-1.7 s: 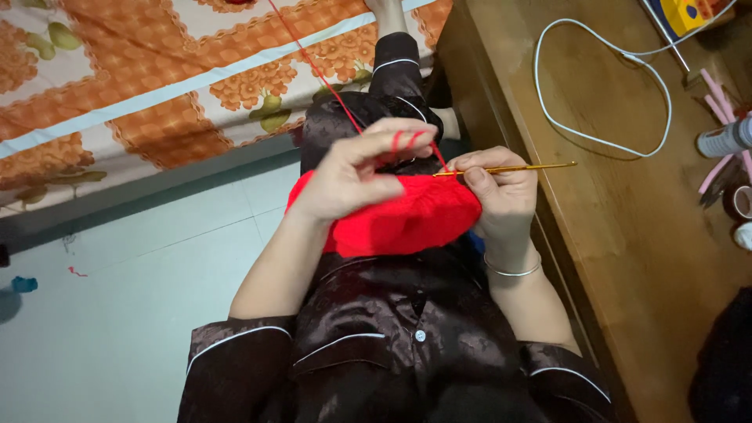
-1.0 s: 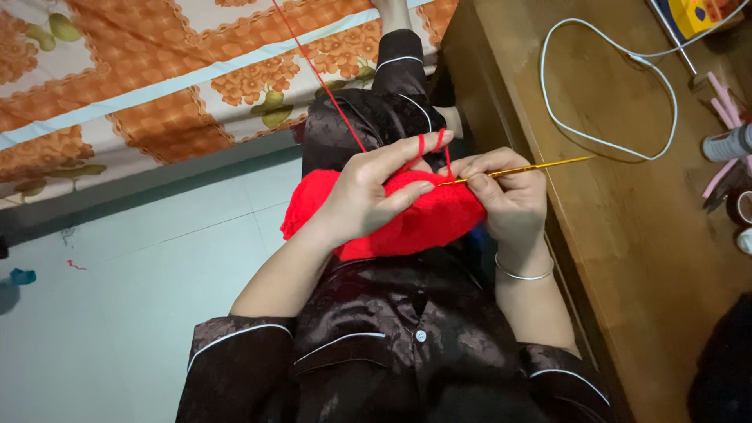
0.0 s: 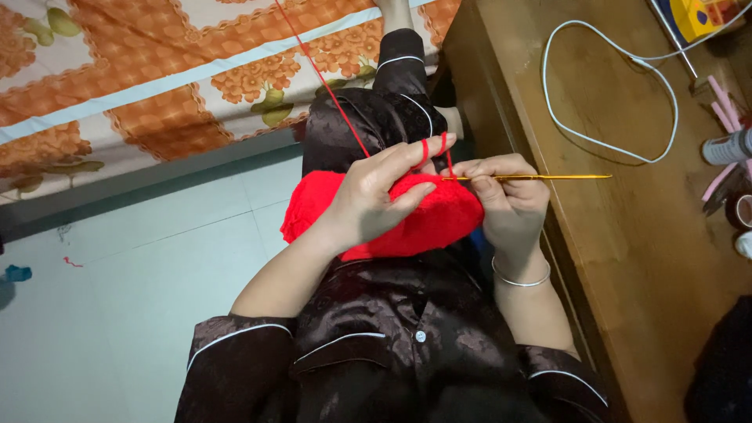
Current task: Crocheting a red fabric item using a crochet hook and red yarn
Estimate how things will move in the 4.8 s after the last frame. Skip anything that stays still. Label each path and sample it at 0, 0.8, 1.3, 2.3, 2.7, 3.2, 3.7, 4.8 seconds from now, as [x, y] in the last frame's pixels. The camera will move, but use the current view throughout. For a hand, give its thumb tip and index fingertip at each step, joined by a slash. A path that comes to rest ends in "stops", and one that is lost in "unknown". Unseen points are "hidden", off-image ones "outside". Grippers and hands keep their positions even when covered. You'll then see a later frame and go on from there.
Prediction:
gold crochet hook: [526, 177] [518, 201] [519, 171] [527, 181] [519, 198] [514, 199] [522, 204] [508, 176]
left hand: [438, 183]/[444, 140] [441, 180]/[447, 157] [431, 178]/[444, 129] [431, 180]/[440, 133] [431, 173]/[443, 132] [426, 176]/[434, 129] [431, 185]/[437, 130] [422, 167]/[434, 135]
right hand: [472, 173]/[474, 176] [451, 179]/[450, 179] [472, 169]/[469, 173] [463, 174]/[462, 176] [452, 175]/[453, 173] [448, 180]/[448, 178] [453, 177]/[454, 172] [462, 172]/[464, 174]

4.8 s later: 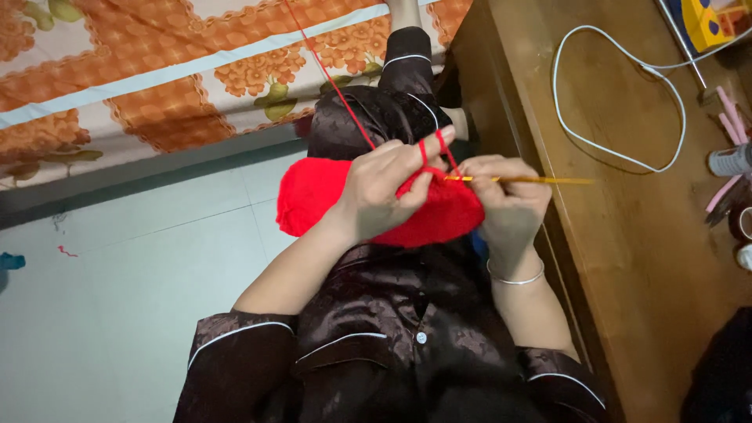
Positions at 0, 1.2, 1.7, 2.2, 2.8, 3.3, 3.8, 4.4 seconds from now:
gold crochet hook: [519, 180] [527, 173] [530, 190] [513, 208] [514, 168] [524, 175] stops
left hand: [434, 169]/[449, 136] [436, 183]/[447, 124] [437, 179]/[450, 132] [435, 170]/[448, 132] [429, 173]/[429, 109] [429, 174]/[434, 113] stops
right hand: [473, 175]/[474, 176] [471, 174]/[470, 178] [459, 175]/[460, 177] [449, 178]/[447, 176] [471, 165]/[466, 170] [468, 170]/[467, 173] [473, 168]/[469, 172] [464, 172]/[465, 174]

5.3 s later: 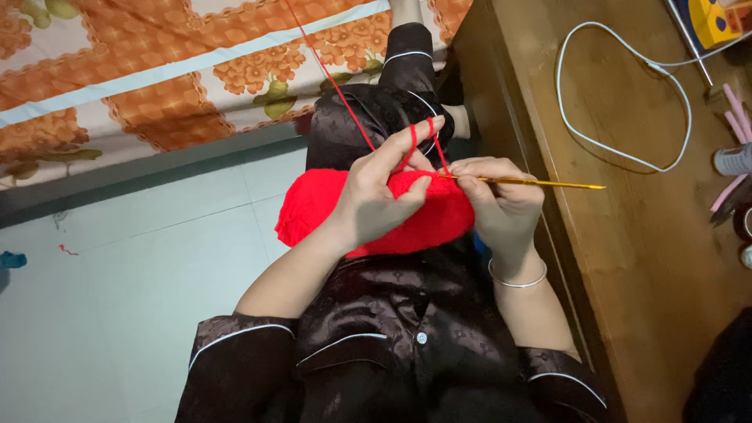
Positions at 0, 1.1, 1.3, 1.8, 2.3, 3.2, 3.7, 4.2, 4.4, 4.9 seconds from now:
red crocheted fabric: [402, 227] [333, 201] [338, 198] [413, 214] [392, 222] [411, 220] [412, 217] [348, 203] [419, 204] [401, 214]
gold crochet hook: [524, 181] [482, 206] [490, 196] [488, 184] [508, 199] [518, 170] [496, 187] [497, 153] [472, 144] [487, 161]
red yarn strand: [343, 96] [340, 95] [344, 85] [347, 74] [343, 77] [345, 79] [342, 77] [348, 80] [349, 80] [337, 74]
left hand: [428, 177]/[439, 117] [428, 160]/[430, 109] [445, 160]/[434, 104] [440, 165]/[420, 106] [434, 176]/[417, 91] [443, 168]/[447, 93] [444, 168]/[448, 94] [447, 178]/[453, 149] [440, 186]/[428, 124] [403, 149]/[409, 117]
right hand: [457, 174]/[459, 175] [446, 174]/[437, 160] [462, 167]/[459, 149] [462, 155]/[460, 142] [460, 179]/[447, 166] [499, 163]/[475, 166] [457, 168]/[458, 166] [483, 143]/[482, 125] [481, 146]/[478, 131] [475, 158]/[468, 148]

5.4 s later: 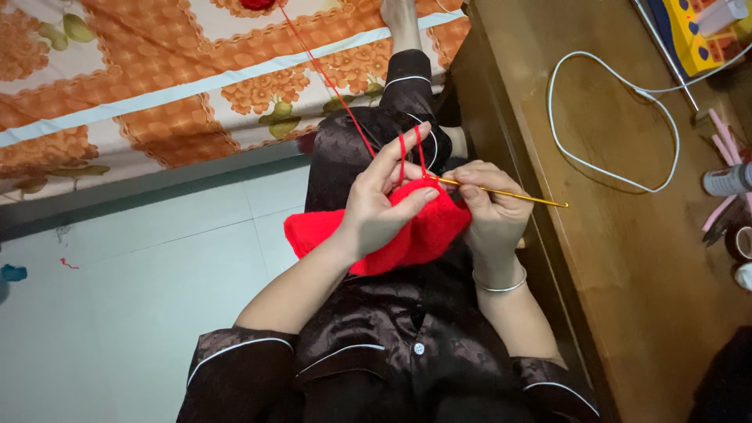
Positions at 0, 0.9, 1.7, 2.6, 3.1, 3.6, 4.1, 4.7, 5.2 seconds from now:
gold crochet hook: [496, 192] [515, 180] [485, 186] [496, 180] [497, 179] [507, 182] [499, 199] [493, 208] [492, 186]
red yarn strand: [343, 101] [346, 101] [350, 101] [333, 102] [325, 101] [313, 99] [332, 100] [335, 103] [327, 107]
left hand: [437, 191]/[422, 121] [427, 203]/[433, 139] [444, 195]/[448, 133] [425, 194]/[426, 142] [393, 180]/[391, 194] [372, 212]/[363, 208] [398, 199]/[396, 139] [420, 195]/[402, 128] [410, 196]/[422, 137]
right hand: [461, 185]/[461, 177] [498, 182]/[473, 187] [452, 183]/[441, 181] [479, 172]/[464, 172] [480, 171]/[465, 175] [488, 177]/[474, 177] [466, 189]/[454, 182] [473, 201]/[460, 184] [484, 182]/[467, 180]

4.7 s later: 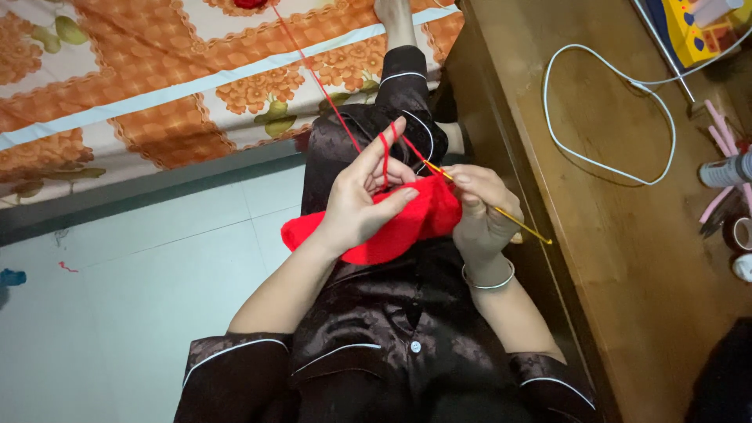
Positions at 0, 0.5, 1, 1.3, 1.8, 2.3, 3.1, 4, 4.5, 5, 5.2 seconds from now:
red crocheted fabric: [394, 229] [394, 234] [391, 234] [392, 234] [393, 234] [394, 235] [397, 236] [386, 231] [382, 226] [353, 224] [350, 224]
gold crochet hook: [489, 203] [488, 182] [483, 181] [490, 179] [494, 183] [497, 184] [492, 207] [492, 166] [501, 174] [435, 238] [419, 250]
red yarn strand: [329, 100] [320, 104] [315, 106] [316, 105] [316, 104] [317, 104] [317, 103] [311, 102] [291, 115] [308, 108] [310, 107]
left hand: [416, 192]/[397, 124] [406, 193]/[417, 133] [412, 197]/[418, 127] [409, 195]/[419, 129] [411, 192]/[420, 132] [414, 193]/[427, 138] [406, 189]/[425, 148] [386, 186]/[404, 122] [372, 194]/[393, 160] [380, 187]/[375, 130] [375, 188]/[367, 127]
right hand: [468, 197]/[455, 180] [480, 178]/[463, 176] [470, 176]/[457, 176] [476, 175]/[458, 178] [472, 182]/[453, 189] [477, 180]/[460, 185] [440, 188]/[434, 184] [478, 163]/[459, 176] [477, 177]/[460, 180] [396, 230]/[394, 222] [389, 233]/[381, 231]

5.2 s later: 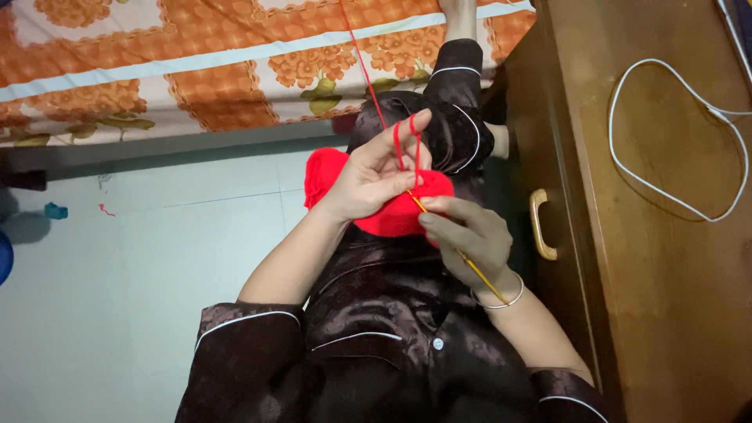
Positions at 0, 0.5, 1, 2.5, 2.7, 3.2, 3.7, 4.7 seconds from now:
red crocheted fabric: [390, 211] [386, 209] [420, 224] [423, 227] [422, 228] [424, 228] [419, 226] [425, 222]
gold crochet hook: [458, 249] [438, 250] [507, 176] [542, 193] [546, 197] [531, 218] [515, 226] [550, 196]
left hand: [421, 179]/[425, 115] [417, 178]/[419, 111] [444, 193]/[446, 101] [452, 188]/[464, 120] [454, 195]/[470, 126] [458, 184]/[475, 127] [469, 186]/[447, 111] [462, 179]/[467, 122]
right hand: [430, 227]/[422, 223] [417, 224]/[403, 220] [500, 170]/[485, 169] [510, 183]/[489, 189] [503, 183]/[484, 190] [480, 189]/[468, 185] [488, 194]/[480, 178] [543, 192]/[519, 197]

